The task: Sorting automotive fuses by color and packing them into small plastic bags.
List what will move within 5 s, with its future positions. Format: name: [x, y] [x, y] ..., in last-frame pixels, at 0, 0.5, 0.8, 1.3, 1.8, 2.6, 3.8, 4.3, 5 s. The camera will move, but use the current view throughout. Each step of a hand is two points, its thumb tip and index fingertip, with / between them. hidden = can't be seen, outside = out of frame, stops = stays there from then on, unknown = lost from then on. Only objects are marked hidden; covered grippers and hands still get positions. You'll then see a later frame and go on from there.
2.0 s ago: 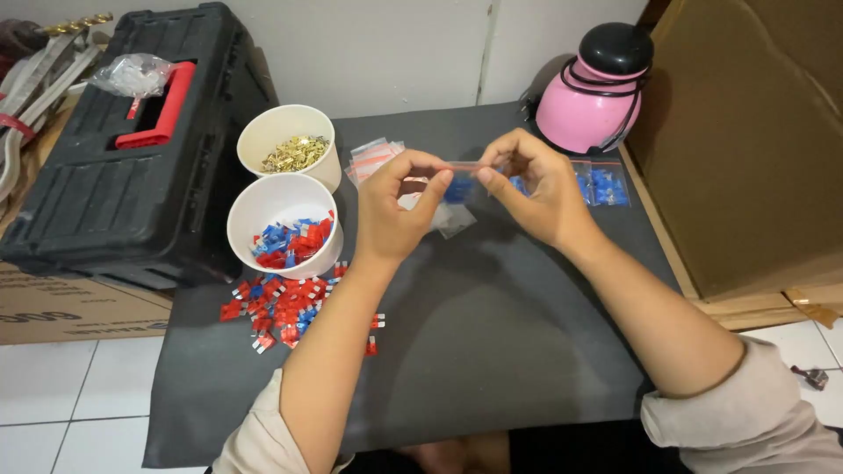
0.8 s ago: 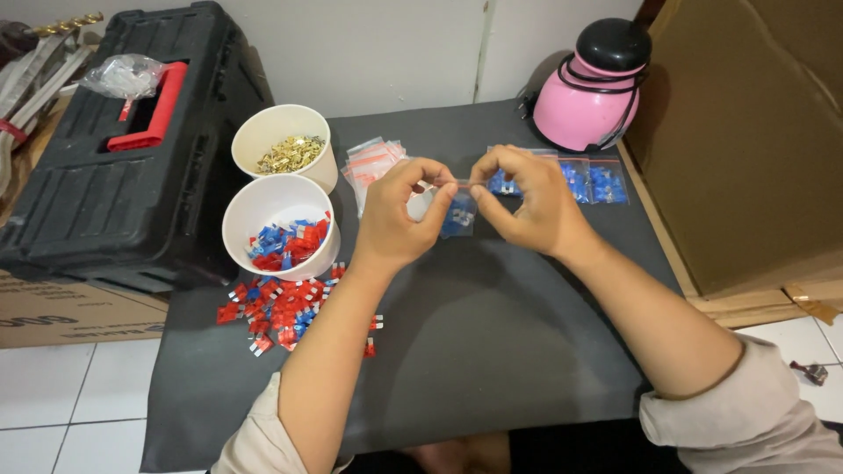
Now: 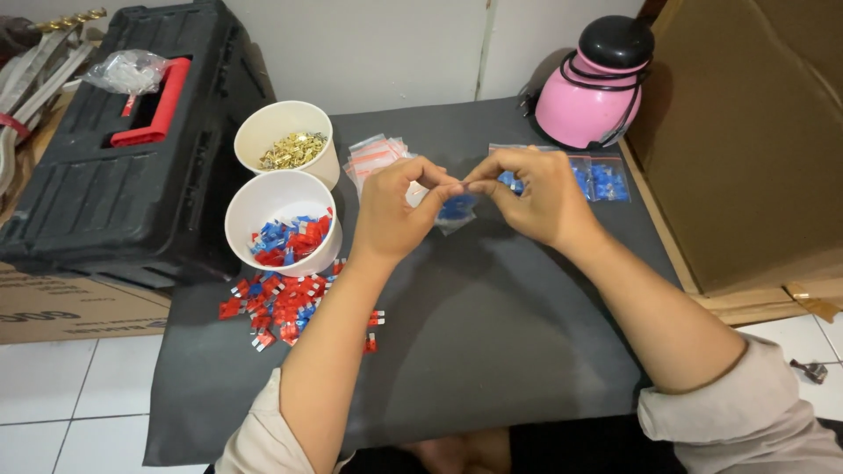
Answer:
small zip bag of blue fuses: [457, 205] [448, 196] [461, 180] [502, 149] [534, 157] [538, 171] [533, 178] stops
left hand: [461, 184]/[450, 192] [445, 173]/[436, 170] [455, 187]/[416, 127] [500, 171]/[491, 156] [531, 169]/[533, 151] [531, 183]/[522, 155] outside outside outside
right hand: [471, 179]/[469, 182] [449, 196]/[453, 147] [466, 177]/[486, 131] [505, 164]/[505, 138] [537, 166]/[535, 142] [541, 168]/[537, 154] [393, 347]/[349, 337] [233, 403]/[202, 335] [295, 306]/[281, 303]

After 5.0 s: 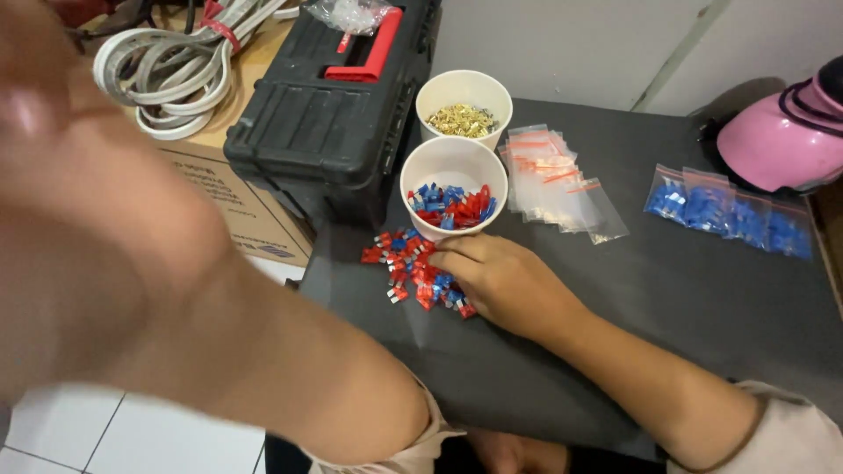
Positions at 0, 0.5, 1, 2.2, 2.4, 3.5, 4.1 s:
blue blade fuse: hidden hidden hidden [539, 292] [572, 300] [656, 289] [664, 296]
blue blade fuse: hidden hidden hidden hidden [541, 329] [639, 289] [642, 292]
left hand: [41, 139]/[78, 129] [426, 302]/[424, 293] [441, 290]/[432, 285] [439, 285]/[432, 281] [539, 330]/[530, 326] [620, 359]/[647, 308] [617, 367]/[618, 311]
right hand: [448, 268]/[434, 262] [465, 300]/[458, 298] [453, 306]/[451, 296] [565, 325]/[553, 299] [576, 339]/[580, 311] [642, 340]/[666, 296] [633, 346]/[682, 296]

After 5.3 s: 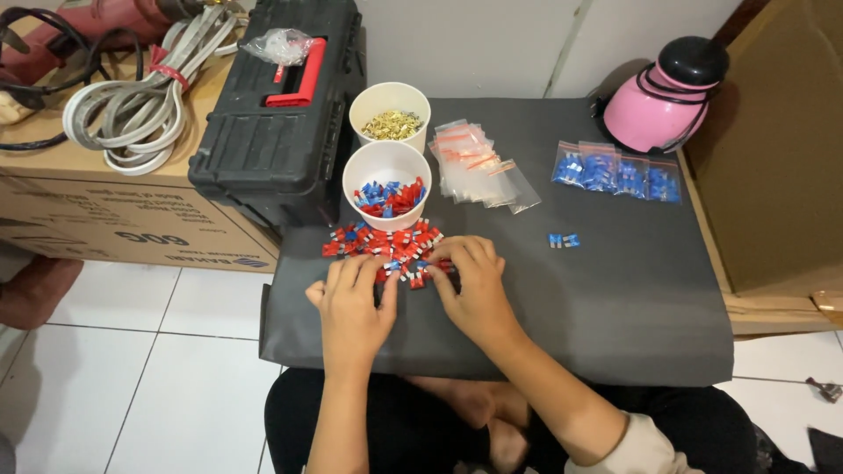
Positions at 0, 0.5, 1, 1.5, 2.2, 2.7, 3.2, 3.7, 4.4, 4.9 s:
blue blade fuse: hidden [498, 265] [505, 266] [568, 267] [580, 260] [580, 260] [580, 260] [580, 260] [573, 252] [569, 248]
blue blade fuse: [393, 265] [403, 262] [505, 289] [532, 275] [567, 258] [567, 258] [567, 258] [567, 258] [560, 250] [561, 248]
left hand: [395, 272]/[388, 264] [409, 266]/[400, 254] [501, 296]/[501, 282] [549, 318]/[546, 269] [579, 286]/[552, 240] [580, 284]/[554, 240] [586, 282]/[554, 241] [566, 282]/[559, 251] [573, 296]/[563, 256] [572, 300]/[568, 263]
right hand: [431, 270]/[431, 266] [504, 266]/[504, 263] [512, 288]/[505, 273] [571, 287]/[567, 276] [582, 271]/[590, 247] [580, 274]/[583, 245] [578, 241]/[581, 236] [592, 241]/[589, 231] [586, 257]/[581, 245] [583, 256]/[578, 243]

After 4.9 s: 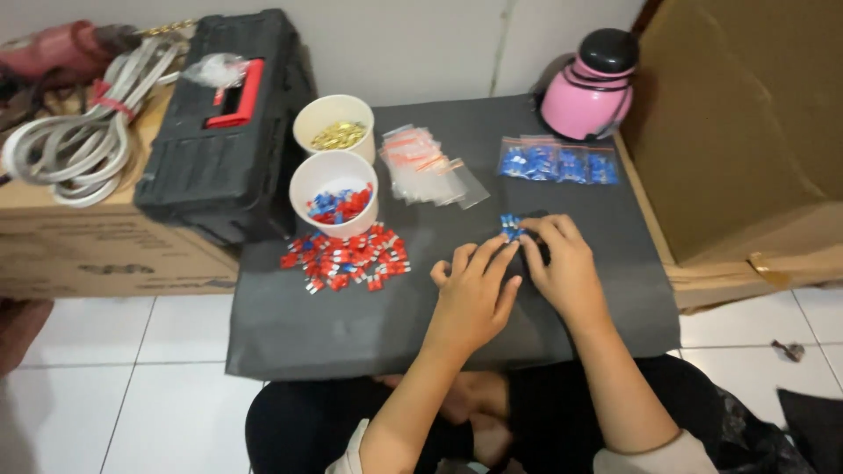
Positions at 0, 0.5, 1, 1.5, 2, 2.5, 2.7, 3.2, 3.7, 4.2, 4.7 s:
blue blade fuse: hidden hidden hidden hidden hidden hidden [348, 256] [398, 241] [500, 264] [516, 251] [517, 248]
blue blade fuse: hidden hidden hidden hidden [301, 251] [296, 258] [297, 254] [362, 257] [483, 257] [504, 249] [506, 245]
left hand: [517, 281]/[512, 246] [290, 267]/[286, 242] [303, 255]/[300, 249] [298, 258]/[300, 252] [288, 259]/[288, 251] [290, 261]/[292, 254] [293, 261]/[293, 254] [353, 268]/[353, 259] [473, 261]/[472, 250] [507, 288]/[507, 259] [509, 288]/[506, 255]
right hand: [526, 238]/[520, 226] [396, 276]/[384, 266] [350, 272]/[351, 267] [358, 267]/[351, 256] [352, 267]/[348, 259] [342, 261]/[344, 253] [340, 262]/[344, 252] [399, 243]/[401, 234] [518, 264]/[511, 251] [517, 271]/[515, 252] [521, 269]/[520, 250]

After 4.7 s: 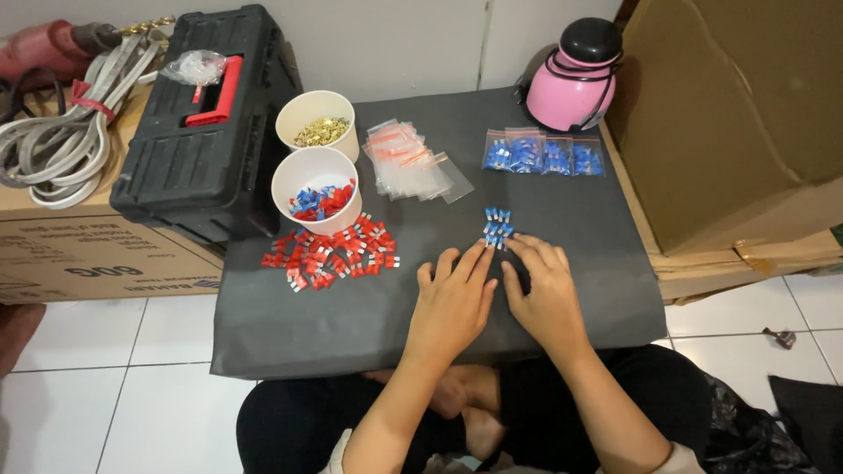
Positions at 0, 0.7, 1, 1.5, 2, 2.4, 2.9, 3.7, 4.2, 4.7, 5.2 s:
blue blade fuse: hidden hidden hidden hidden hidden hidden hidden [295, 243] [288, 235] [292, 235] [279, 225]
left hand: [493, 283]/[490, 250] [465, 304]/[463, 269] [327, 271]/[313, 251] [306, 261]/[295, 243] [306, 261]/[306, 243] [290, 255]/[290, 232] [310, 253]/[296, 237] [296, 243]/[298, 240] [279, 238]/[279, 237] [289, 252]/[290, 249] [270, 236]/[269, 225]
right hand: [506, 264]/[504, 244] [495, 277]/[484, 258] [431, 289]/[412, 264] [339, 278]/[332, 245] [347, 278]/[342, 250] [349, 276]/[340, 249] [349, 277]/[340, 250] [350, 277]/[344, 253] [352, 277]/[343, 249] [354, 278]/[344, 249] [360, 272]/[345, 242]

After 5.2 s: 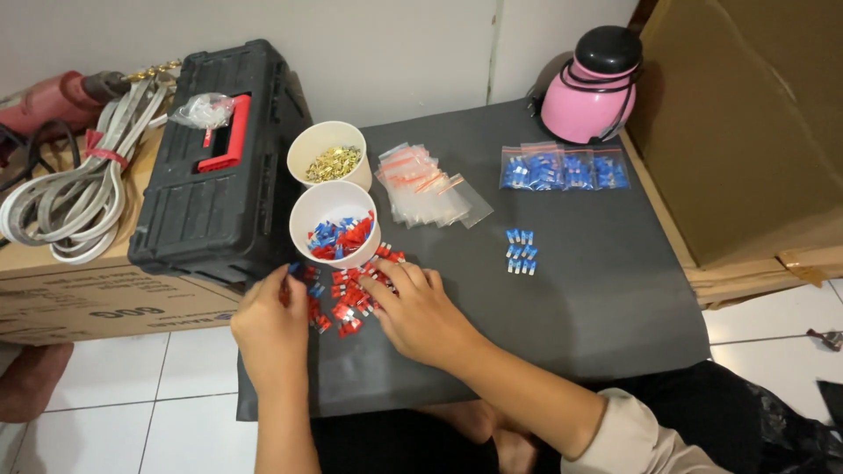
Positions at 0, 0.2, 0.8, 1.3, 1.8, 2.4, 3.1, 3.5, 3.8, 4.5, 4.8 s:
blue blade fuse: [295, 269] [349, 288] [514, 286] [536, 288] stops
blue blade fuse: hidden hidden [510, 307] [512, 289] [514, 279] stops
blue blade fuse: [316, 290] [316, 290] [316, 290] [316, 290] [316, 290] [310, 288] [306, 288] [308, 286] [308, 287] [454, 316] [474, 312]
left hand: [286, 280]/[285, 269] [346, 304]/[344, 285] [509, 299]/[508, 277] [521, 307]/[517, 289] [520, 307]/[518, 283] [313, 297]/[301, 274] [305, 297]/[301, 281] [310, 296]/[302, 282] [307, 293]/[300, 280] [449, 325]/[450, 312] [478, 324]/[474, 310]
right hand: [380, 311]/[363, 281] [384, 305]/[372, 273] [526, 286]/[529, 277] [546, 296]/[537, 285] [541, 298]/[533, 284] [411, 295]/[396, 279] [381, 283]/[367, 269] [374, 285]/[369, 276] [374, 276]/[373, 276] [465, 307]/[459, 300] [493, 330]/[482, 312]

